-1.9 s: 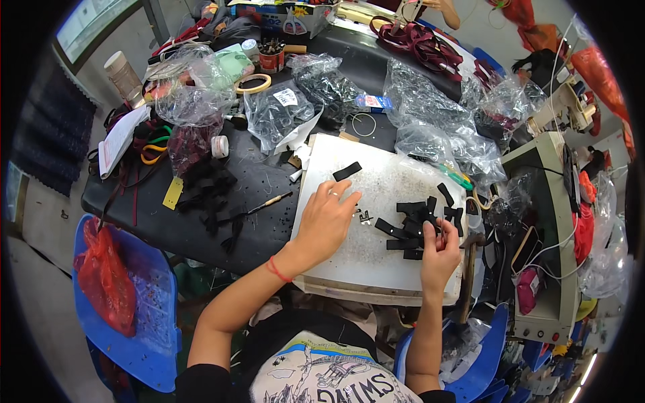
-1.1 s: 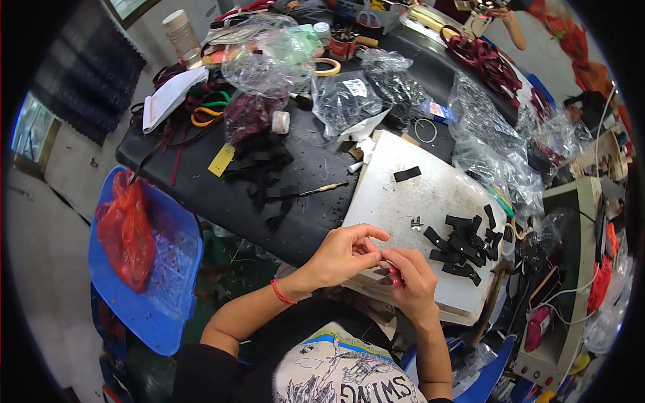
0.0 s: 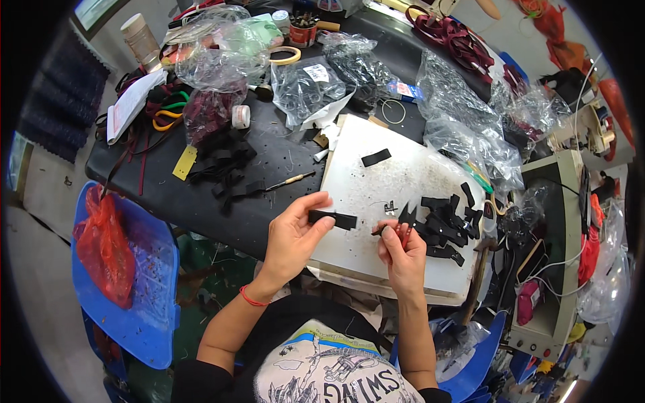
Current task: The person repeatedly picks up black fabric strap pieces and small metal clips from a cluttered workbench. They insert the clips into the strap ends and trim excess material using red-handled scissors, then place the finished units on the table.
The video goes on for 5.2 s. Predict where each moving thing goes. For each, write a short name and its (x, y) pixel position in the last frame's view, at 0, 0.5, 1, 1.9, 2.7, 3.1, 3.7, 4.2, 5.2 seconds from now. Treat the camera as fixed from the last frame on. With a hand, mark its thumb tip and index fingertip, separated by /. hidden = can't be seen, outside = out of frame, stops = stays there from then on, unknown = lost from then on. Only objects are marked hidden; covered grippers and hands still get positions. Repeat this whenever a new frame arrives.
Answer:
red-handled thread snips: (405, 226) (405, 237) (393, 263) (387, 251) (387, 240) (390, 242) hidden hidden hidden
black fabric strap loop: (334, 220) (344, 225) (353, 248) (351, 260) (354, 255) (347, 259) (335, 246) (335, 248) hidden
small metal clip: (379, 231) (381, 237) (362, 263) (361, 264) hidden hidden (346, 256) hidden hidden
left hand: (328, 218)/(330, 201) (336, 230)/(340, 218) (347, 253)/(353, 239) (355, 269)/(359, 250) (348, 261)/(349, 248) (325, 239)/(348, 262) (329, 253)/(337, 233) (330, 254)/(338, 237) (379, 219)/(387, 207)
right hand: (388, 228)/(380, 225) (380, 247)/(383, 230) (370, 268)/(370, 254) (364, 266)/(367, 247) (369, 257)/(362, 249) (368, 259)/(364, 245) (353, 263)/(360, 251) (351, 257)/(361, 263) (420, 231)/(423, 225)

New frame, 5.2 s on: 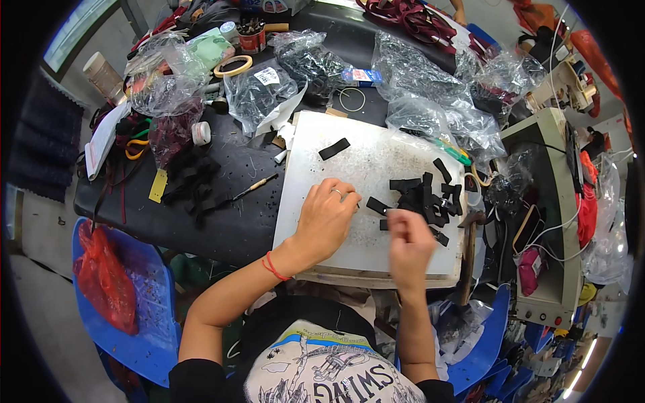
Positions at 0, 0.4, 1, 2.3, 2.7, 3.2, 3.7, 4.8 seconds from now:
red-handled thread snips: hidden (369, 209) (330, 249) (356, 237) (367, 266) (369, 265) (350, 286) (357, 257)
black fabric strap loop: hidden hidden hidden (210, 167) (320, 242) (322, 252) (324, 252) (323, 242)
small metal clip: (347, 206) (345, 209) (320, 231) (336, 228) (322, 259) (328, 262) hidden hidden
left hand: (350, 210)/(357, 196) (341, 216)/(340, 207) (317, 218)/(324, 218) (211, 174)/(208, 167) (310, 245)/(318, 233) (318, 259)/(328, 242) (319, 257)/(327, 249) (318, 255)/(321, 240)
right hand: (394, 215)/(396, 209) (355, 209)/(355, 202) (337, 236)/(323, 216) (347, 235)/(346, 225) (336, 265)/(334, 256) (345, 264)/(340, 256) (342, 270)/(333, 265) (349, 255)/(330, 243)

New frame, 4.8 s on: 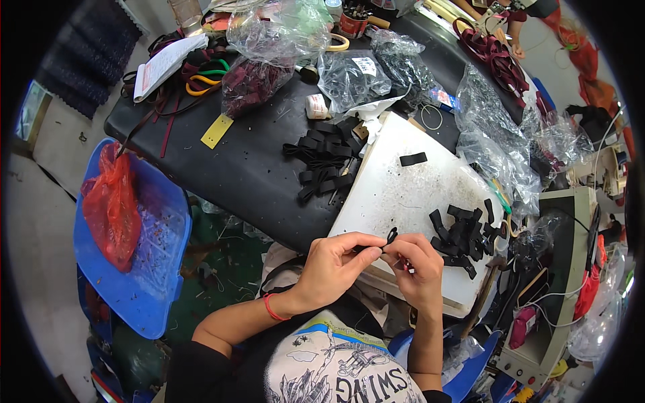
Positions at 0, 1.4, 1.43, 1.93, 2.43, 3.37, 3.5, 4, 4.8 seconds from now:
red-handled thread snips: (407, 266) (400, 233) (400, 233) (401, 257) (438, 251) (488, 239) (480, 193) hidden hidden
black fabric strap loop: (381, 243) (375, 245) (375, 244) (370, 243) (357, 239) hidden hidden hidden hidden
left hand: (376, 254)/(381, 240) (359, 237)/(365, 230) (358, 236)/(364, 229) (357, 240)/(369, 237) (352, 241)/(360, 229) (377, 235)/(382, 212) (384, 242)/(391, 223) (334, 217)/(338, 203) (326, 224)/(331, 215)
right hand: (397, 261)/(389, 245) (391, 242)/(381, 233) (391, 241)/(381, 233) (378, 257)/(395, 232) (375, 252)/(382, 249) (474, 227)/(478, 234) (481, 193)/(482, 189) (459, 158)/(468, 149) (455, 155)/(466, 144)

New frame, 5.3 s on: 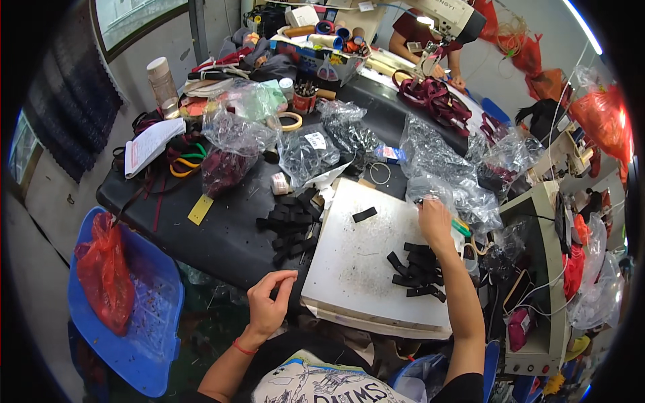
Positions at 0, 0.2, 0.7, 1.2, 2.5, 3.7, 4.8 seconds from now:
red-handled thread snips: (418, 205) (400, 229) (386, 238) hidden hidden (377, 290) (375, 291)
small metal clip: hidden hidden hidden (338, 269) (343, 279) (350, 287) (353, 286)
left hand: (291, 279)/(294, 273) (304, 280)/(307, 274) (327, 284)/(332, 277) (331, 274)/(338, 272) (330, 264)/(332, 271) (338, 274)/(343, 269) (344, 290)/(348, 274)
right hand: (422, 207)/(426, 205) (403, 235)/(408, 229) (384, 244)/(384, 235) (350, 268)/(346, 260) (357, 291)/(345, 272) (351, 291)/(355, 280) (353, 291)/(357, 275)

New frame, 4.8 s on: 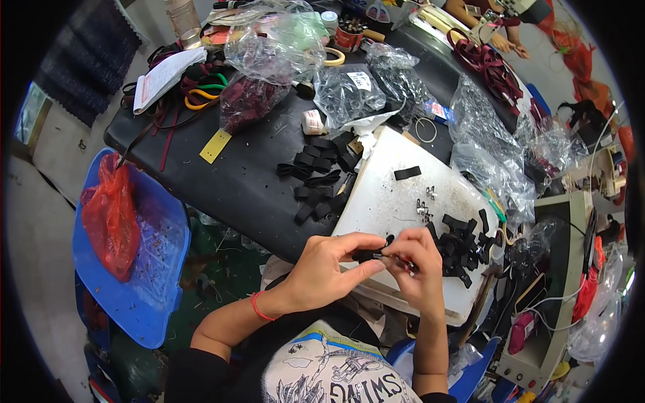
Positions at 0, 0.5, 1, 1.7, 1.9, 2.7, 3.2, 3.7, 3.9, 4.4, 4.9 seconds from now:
red-handled thread snips: (405, 265) (410, 249) (414, 244) (406, 250) (409, 243) (406, 256) (394, 261) (384, 272) (371, 279) (405, 237) (417, 268)
black fabric strap loop: (371, 252) (370, 257) (375, 251) (364, 257) (369, 248) (367, 247) (361, 251) (362, 243) (355, 250) (359, 227) (381, 247)
small metal clip: (381, 256) hidden hidden hidden hidden hidden hidden hidden hidden (381, 233) (379, 261)
left hand: (372, 260)/(379, 241) (367, 264)/(372, 248) (364, 252)/(370, 240) (367, 266)/(372, 247) (354, 252)/(361, 235) (349, 238)/(362, 242) (344, 241)/(356, 243) (349, 248)/(358, 242) (356, 240)/(363, 250) (345, 212)/(353, 213) (368, 249)/(378, 235)
right hand: (380, 261)/(389, 244) (379, 260)/(379, 248) (390, 251)/(383, 236) (382, 247)/(380, 239) (385, 244)/(383, 238) (378, 250)/(381, 236) (375, 254)/(374, 233) (366, 266)/(371, 235) (363, 274)/(363, 247) (383, 243)/(389, 234) (379, 266)/(388, 254)

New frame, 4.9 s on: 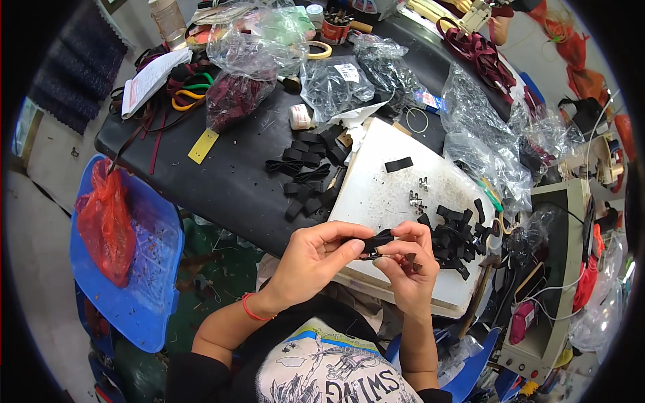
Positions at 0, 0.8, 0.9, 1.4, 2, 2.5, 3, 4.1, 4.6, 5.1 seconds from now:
red-handled thread snips: (410, 262) (412, 245) (408, 246) (402, 242) (406, 258) (398, 250) (384, 249) hidden hidden hidden
black fabric strap loop: (373, 242) (366, 249) (364, 251) (361, 258) (364, 267) (365, 248) (351, 246) (342, 244) (347, 250) hidden
left hand: (359, 245)/(369, 229) (362, 262)/(367, 239) (361, 263)/(365, 240) (351, 244)/(365, 246) (353, 256)/(365, 256) (357, 258)/(364, 239) (353, 253)/(358, 237) (338, 248)/(346, 235) (345, 254)/(351, 243) (383, 242)/(387, 220)
right hand: (372, 261)/(380, 249) (375, 260)/(379, 236) (374, 261)/(376, 238) (376, 256)/(375, 242) (373, 269)/(381, 252) (366, 247)/(375, 228) (360, 245)/(366, 238) (360, 256)/(368, 254) (362, 257)/(374, 263) (446, 238)/(446, 244)

